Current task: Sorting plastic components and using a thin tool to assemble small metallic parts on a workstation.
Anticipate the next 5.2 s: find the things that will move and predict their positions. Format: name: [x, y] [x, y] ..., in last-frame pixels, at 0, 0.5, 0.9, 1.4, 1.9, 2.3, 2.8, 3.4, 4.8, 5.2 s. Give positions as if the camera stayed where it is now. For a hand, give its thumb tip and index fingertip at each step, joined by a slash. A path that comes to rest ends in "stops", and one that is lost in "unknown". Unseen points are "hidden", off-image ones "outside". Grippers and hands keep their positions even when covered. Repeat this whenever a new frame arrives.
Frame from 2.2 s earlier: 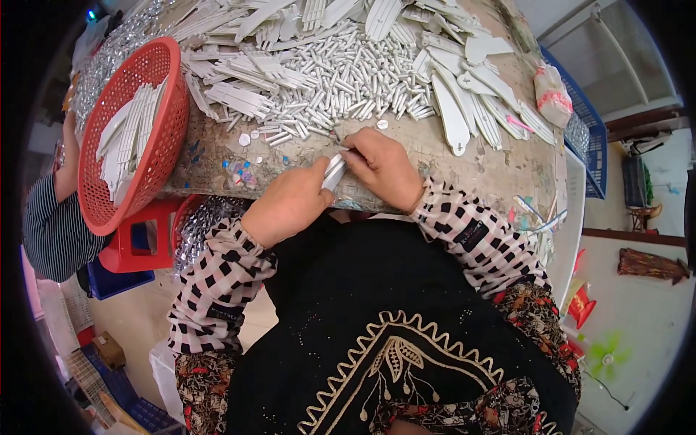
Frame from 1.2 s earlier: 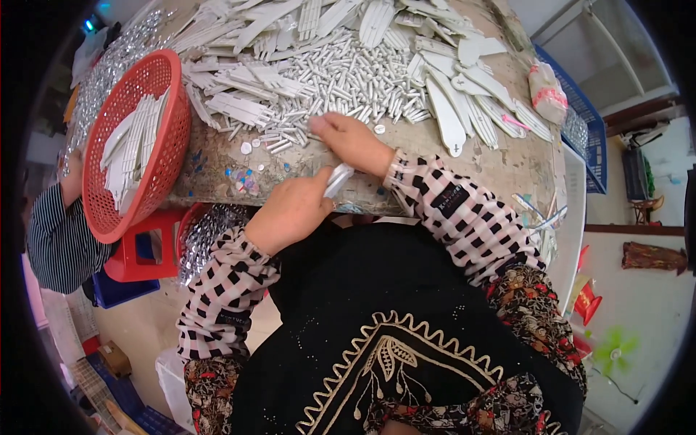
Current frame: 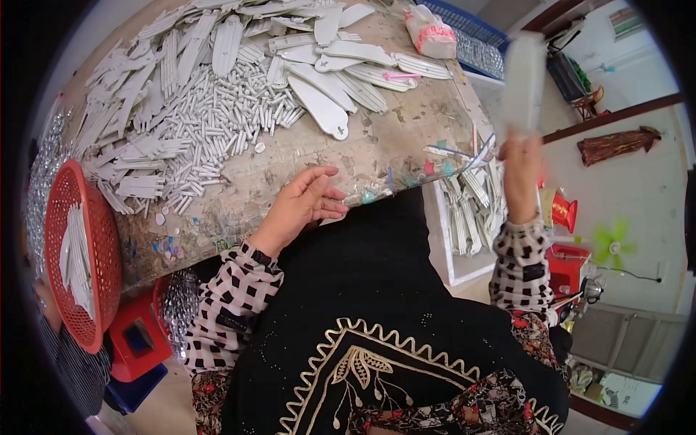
white hinged plastic assembly: [524, 87] [580, 115] hidden hidden hidden hidden hidden hidden hidden hidden
white curved plastic cover: [422, 67] [422, 67] [422, 67] [418, 66] [440, 40] [334, 137] [301, 221] [315, 199] [267, 197] [259, 200]
white slotted plastic base: [141, 186] [141, 186] [141, 186] [141, 186] [141, 186] [141, 186] [141, 186] [141, 192] [144, 217] [182, 231]
left hand: [322, 174]/[335, 172] [325, 173]/[340, 172] [326, 177]/[341, 174] [323, 184]/[336, 175] [327, 184]/[338, 175] [302, 174]/[315, 180] [256, 220]/[264, 226] [155, 195]/[164, 196] [164, 228]/[170, 227] [203, 239]/[210, 234]
right hand: [514, 134]/[506, 145] [510, 153]/[507, 153] [520, 175]/[532, 168] [443, 77]/[434, 66] [447, 75]/[444, 62] [333, 175]/[333, 154] [337, 231]/[305, 197] [340, 221]/[326, 185] [273, 189]/[263, 198] [264, 194]/[256, 200]

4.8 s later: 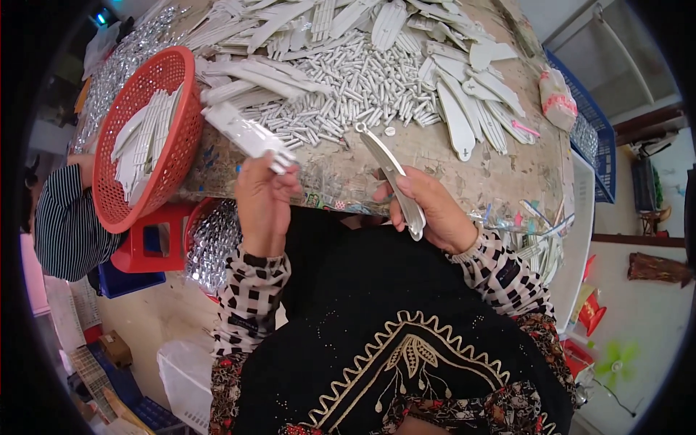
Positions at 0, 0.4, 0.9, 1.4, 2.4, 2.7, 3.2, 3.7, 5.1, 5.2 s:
white curved plastic cover: [393, 179] [383, 178] [394, 175] [405, 201] [404, 182] [400, 170] [421, 211] [404, 216] [378, 172] [380, 171]
white slotted plastic base: [249, 137] [283, 169] [339, 155] [362, 191] [386, 198] [380, 175] [412, 209] [395, 209] [373, 164] [375, 164]
left hand: [265, 157]/[271, 159] [298, 186]/[306, 184] [349, 203]/[356, 200] [336, 141]/[368, 125] [385, 176]/[383, 133] [396, 164]/[398, 132] [414, 233]/[421, 176] [394, 236]/[393, 217] [360, 185]/[352, 178] [363, 185]/[355, 175]
right hand: [401, 175]/[379, 178] [390, 176]/[372, 177] [395, 187]/[373, 170] [423, 207]/[377, 196] [403, 223]/[406, 166] [391, 222]/[404, 164] [437, 219]/[435, 205] [423, 209]/[423, 202] [402, 137]/[400, 135] [396, 144]/[398, 140]

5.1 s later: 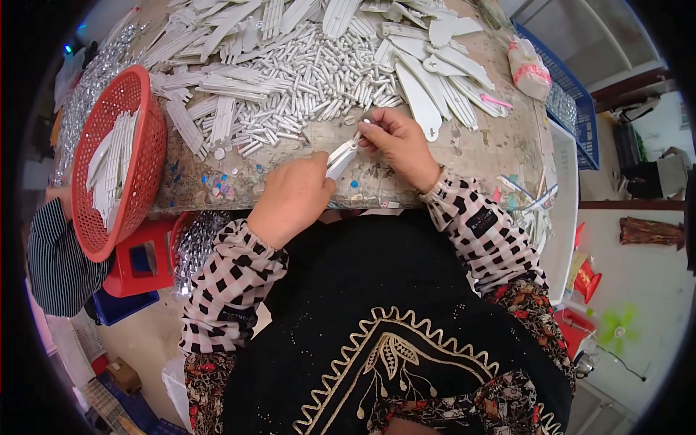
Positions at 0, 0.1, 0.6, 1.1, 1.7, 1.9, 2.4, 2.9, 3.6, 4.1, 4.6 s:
white curved plastic cover: [340, 164] [342, 164] [339, 165] [340, 163] [394, 147] [451, 173] [552, 174] [617, 195] hidden hidden hidden
white slotted plastic base: [336, 157] [338, 156] [335, 159] [337, 158] [389, 154] [446, 177] [550, 177] [614, 198] hidden hidden hidden
white curved plastic cover: [425, 87] [425, 87] [425, 87] [425, 87] [425, 87] [425, 87] [425, 87] [425, 87] [425, 87] [421, 76] [423, 101]
small white pin: [364, 124] [363, 128] [358, 140] hidden hidden hidden hidden hidden hidden hidden hidden
left hand: [326, 180]/[317, 174] [329, 180]/[319, 170] [326, 180]/[319, 173] [326, 183]/[320, 171] [398, 137]/[401, 125] [444, 162]/[445, 157] [431, 179]/[435, 179] [429, 184]/[436, 185] [427, 185]/[434, 185] [426, 195]/[434, 189] [405, 151]/[414, 147]
right hand: [364, 125]/[362, 123] [359, 133]/[361, 128] [355, 140]/[358, 124] [323, 107]/[332, 114] [405, 195]/[391, 189] [461, 217]/[455, 204] [551, 206]/[549, 214] [563, 202]/[560, 202] [562, 233]/[575, 229] [435, 89]/[437, 86] [434, 114]/[429, 106]

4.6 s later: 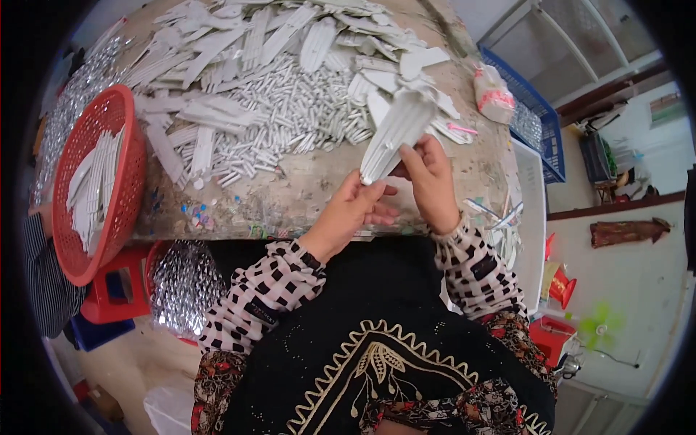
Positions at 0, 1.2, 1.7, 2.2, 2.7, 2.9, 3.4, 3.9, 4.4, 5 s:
white curved plastic cover: [396, 135] [366, 227] [369, 226] [362, 197] [349, 195] [351, 202] [347, 199] [349, 231] [351, 227] [338, 232]
white slotted plastic base: [202, 152] [189, 140] [130, 114] [290, 199] [334, 211] [338, 212] [333, 204] [346, 221] [343, 222] [328, 225]
left hand: [378, 182]/[386, 178] [193, 151]/[174, 141] [133, 110]/[119, 90] [252, 132]/[285, 122] [310, 167]/[327, 138] [323, 180]/[333, 148] [338, 176]/[337, 146] [360, 223]/[346, 143] [361, 245]/[361, 219] [347, 249]/[347, 230]
right hand: [405, 147]/[401, 139] [377, 219]/[360, 219] [379, 218]/[362, 216] [374, 224]/[364, 185] [359, 237]/[360, 186] [365, 247]/[362, 198] [351, 245]/[357, 192] [373, 213]/[366, 185] [366, 222]/[362, 202] [354, 213]/[355, 199]

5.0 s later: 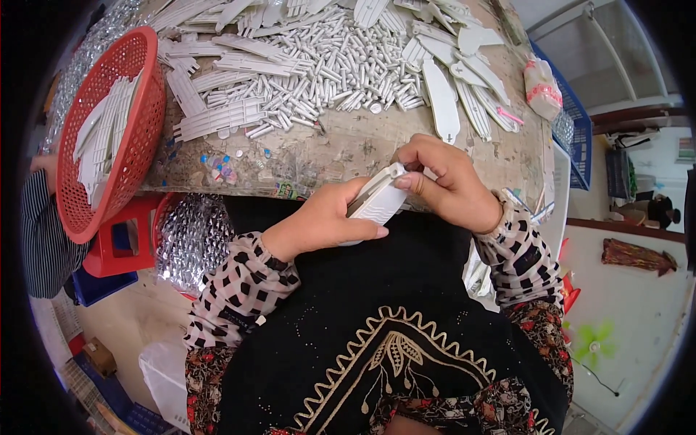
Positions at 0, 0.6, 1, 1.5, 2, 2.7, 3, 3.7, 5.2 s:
white curved plastic cover: [377, 202] [335, 184] [332, 156] [338, 154] [332, 157] [331, 160] stops
white slotted plastic base: [368, 194] [327, 183] [326, 149] [335, 148] [330, 153] [327, 155] [327, 159] [326, 168] [327, 168]
left hand: [386, 223]/[385, 201] [346, 198]/[343, 181] [323, 178]/[313, 157] [322, 176]/[314, 157] [319, 178]/[316, 153] [318, 183]/[318, 155] [316, 186]/[314, 162] [344, 151]/[355, 143] [340, 159]/[349, 148]
right hand: [401, 185]/[404, 169] [371, 106]/[359, 99] [372, 108]/[365, 99] [368, 138]/[365, 129] [355, 145]/[356, 137] [309, 103]/[320, 112] [342, 109]/[347, 112] [497, 255]/[486, 258] [499, 253]/[481, 259]

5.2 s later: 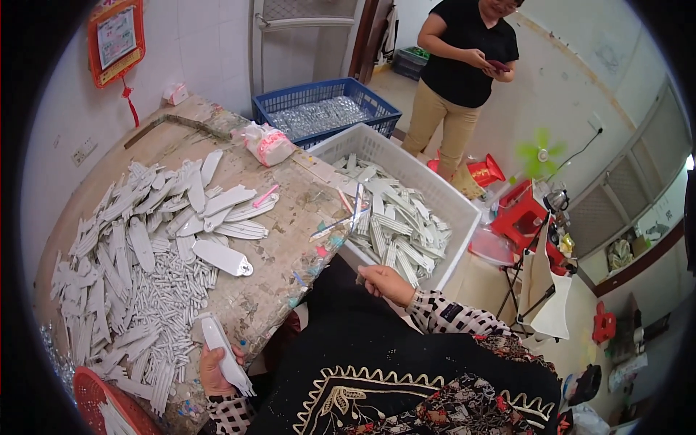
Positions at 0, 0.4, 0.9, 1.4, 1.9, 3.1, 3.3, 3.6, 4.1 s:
white curved plastic cover: [224, 352] [223, 355] [222, 355] [223, 356] [224, 357] [256, 298] [250, 305] [246, 309] [209, 296]
white slotted plastic base: [224, 358] [223, 360] [223, 360] [224, 361] [224, 362] [251, 297] [245, 303] [242, 307] [212, 301]
left hand: [220, 348]/[222, 334] [219, 351]/[218, 337] [219, 351]/[221, 332] [220, 353]/[223, 334] [220, 353]/[222, 335] [260, 316]/[246, 299] [257, 323]/[242, 307] [254, 327]/[238, 312] [210, 290]/[200, 282]
right hand: [361, 268]/[362, 283] [361, 266]/[362, 280] [349, 261]/[354, 272] [352, 264]/[357, 275] [366, 243]/[377, 261] [247, 279]/[244, 273] [241, 282]/[235, 279] [241, 291]/[233, 286] [244, 315]/[241, 317]

